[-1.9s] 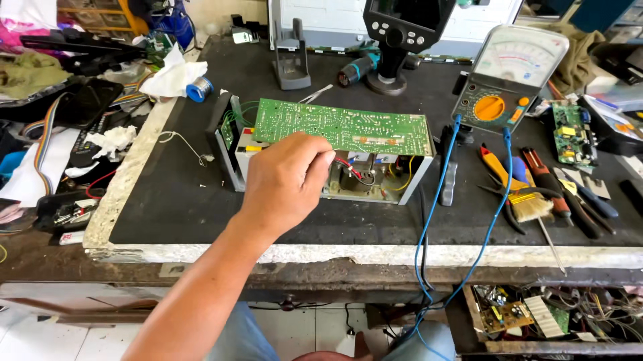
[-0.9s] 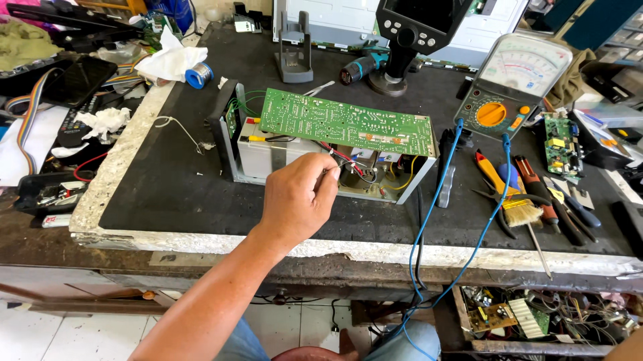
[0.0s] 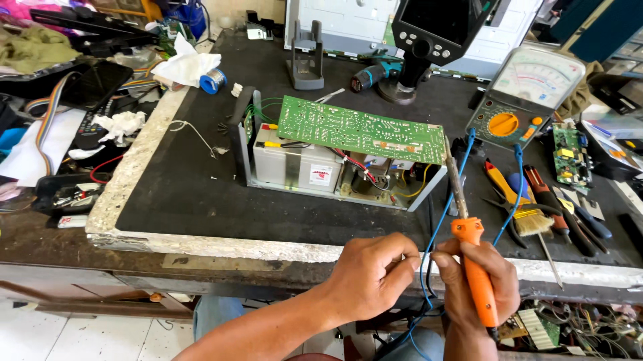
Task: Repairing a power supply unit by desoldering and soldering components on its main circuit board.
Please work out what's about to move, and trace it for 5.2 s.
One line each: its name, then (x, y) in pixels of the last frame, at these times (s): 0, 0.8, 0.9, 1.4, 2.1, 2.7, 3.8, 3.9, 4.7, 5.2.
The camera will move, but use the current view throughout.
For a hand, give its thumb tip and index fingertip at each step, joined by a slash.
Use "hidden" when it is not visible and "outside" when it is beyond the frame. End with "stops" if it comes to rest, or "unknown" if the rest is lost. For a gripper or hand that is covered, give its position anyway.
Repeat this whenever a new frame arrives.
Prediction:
orange soldering iron: (470, 241) (494, 210) (494, 209) (477, 211) (472, 208) (462, 213) stops
thin piece of solder wire: (422, 255) (373, 162) (373, 161) hidden hidden hidden hidden hidden hidden hidden
left hand: (415, 261)/(412, 266) (357, 164)/(352, 177) (357, 164)/(353, 176) (361, 166)/(357, 178) (362, 165)/(358, 177) (362, 165)/(356, 177) (359, 162)/(354, 176) (360, 162)/(354, 176) (361, 162)/(355, 174) (366, 164)/(358, 174)
right hand: (439, 259)/(467, 250) (491, 206)/(499, 203) (486, 207)/(497, 203) (465, 210)/(477, 202) (458, 206)/(470, 197) (447, 213)/(459, 203) (444, 215)/(454, 203) (442, 214)/(452, 204) (449, 217)/(462, 204) (450, 216)/(462, 205)

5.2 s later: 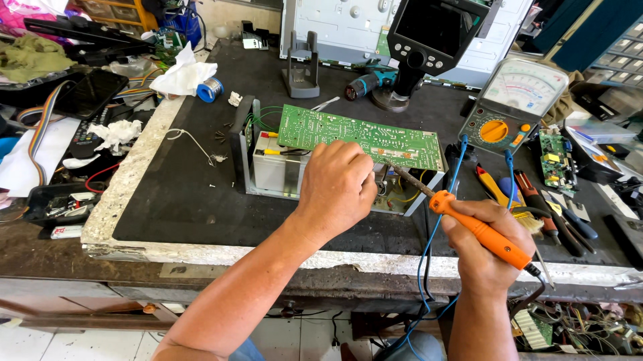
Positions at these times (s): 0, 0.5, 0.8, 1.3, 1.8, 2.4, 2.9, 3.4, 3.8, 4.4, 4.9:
orange soldering iron: (463, 217) (461, 216) (462, 216) (461, 215) (471, 217) (465, 215) (464, 215) (466, 215) (466, 215) (474, 213) (480, 212)
left hand: (366, 169)/(359, 179) (368, 170)/(362, 179) (367, 169)/(361, 177) (368, 169)/(362, 177) (366, 166)/(361, 177) (372, 169)/(365, 175) (372, 168)/(366, 176) (372, 169)/(367, 175) (372, 169)/(366, 176) (372, 155)/(362, 166) (375, 162)/(364, 176)
right hand: (449, 219)/(460, 208) (447, 219)/(456, 207) (447, 218)/(457, 206) (443, 217)/(454, 205) (452, 219)/(464, 208) (451, 216)/(462, 205) (448, 217)/(459, 205) (452, 217)/(461, 205) (450, 216)/(460, 204) (457, 215)/(467, 203) (467, 212)/(477, 199)

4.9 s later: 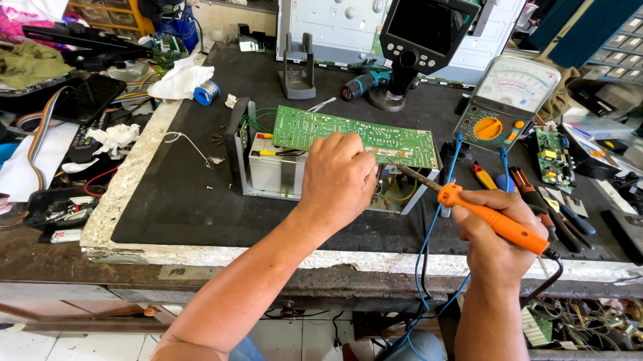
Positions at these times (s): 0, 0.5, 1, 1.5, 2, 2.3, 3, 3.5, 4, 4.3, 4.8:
orange soldering iron: (474, 209) (469, 206) (475, 206) (473, 205) (468, 205) (474, 205) (463, 216) (456, 220) (455, 219) (461, 219) (462, 218)
right hand: (461, 209)/(471, 196) (455, 209)/(464, 196) (462, 207)/(471, 197) (461, 207)/(469, 196) (449, 208)/(458, 194) (455, 208)/(465, 195) (447, 218)/(457, 204) (439, 222)/(447, 210) (433, 218)/(445, 211) (439, 222)/(451, 211) (443, 221)/(454, 208)

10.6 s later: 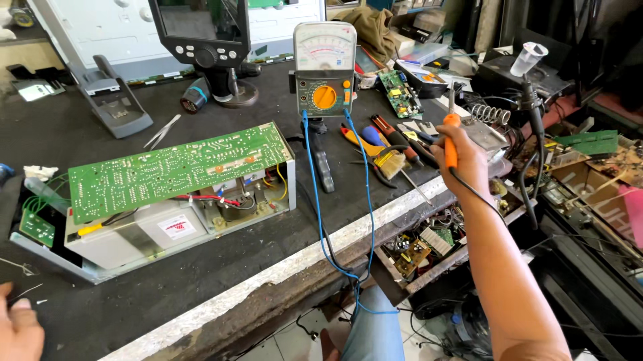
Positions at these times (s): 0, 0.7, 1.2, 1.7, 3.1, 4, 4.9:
orange soldering iron: (451, 135) (480, 187) (370, 264) hidden (317, 151) stops
red and black desoldering pump: (396, 139) (431, 130) (211, 301) (44, 347) (92, 91) (106, 92) (113, 89)
right hand: (439, 147)/(440, 127) (455, 159)/(461, 152) (386, 248)/(379, 245) unknown

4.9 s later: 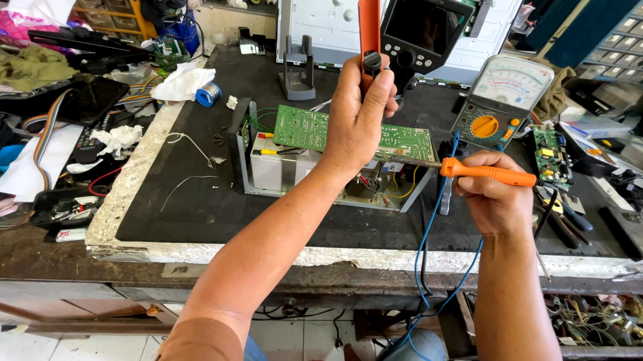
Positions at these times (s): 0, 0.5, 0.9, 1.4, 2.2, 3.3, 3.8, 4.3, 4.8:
orange soldering iron: (469, 170) (469, 170) (500, 177) (491, 178) (467, 143) (464, 137) (465, 139) (524, 148) (476, 147)
red and black desoldering pump: (372, 62) (373, 63) (394, 85) (355, 207) (334, 91) (352, 89) (363, 89) (406, 140) (351, 152)
left hand: (385, 75)/(388, 64) (386, 76)/(390, 66) (402, 102)/(407, 92) (361, 196)/(373, 223) (353, 98)/(353, 84) (373, 100)/(369, 88) (384, 102)/(381, 84) (414, 165)/(408, 170) (356, 151)/(368, 147)
right hand: (466, 184)/(470, 168) (465, 184)/(470, 167) (494, 191)/(497, 174) (493, 184)/(495, 173) (477, 147)/(471, 136) (475, 140)/(463, 135) (475, 142)/(464, 134) (530, 154)/(528, 144) (482, 151)/(482, 142)

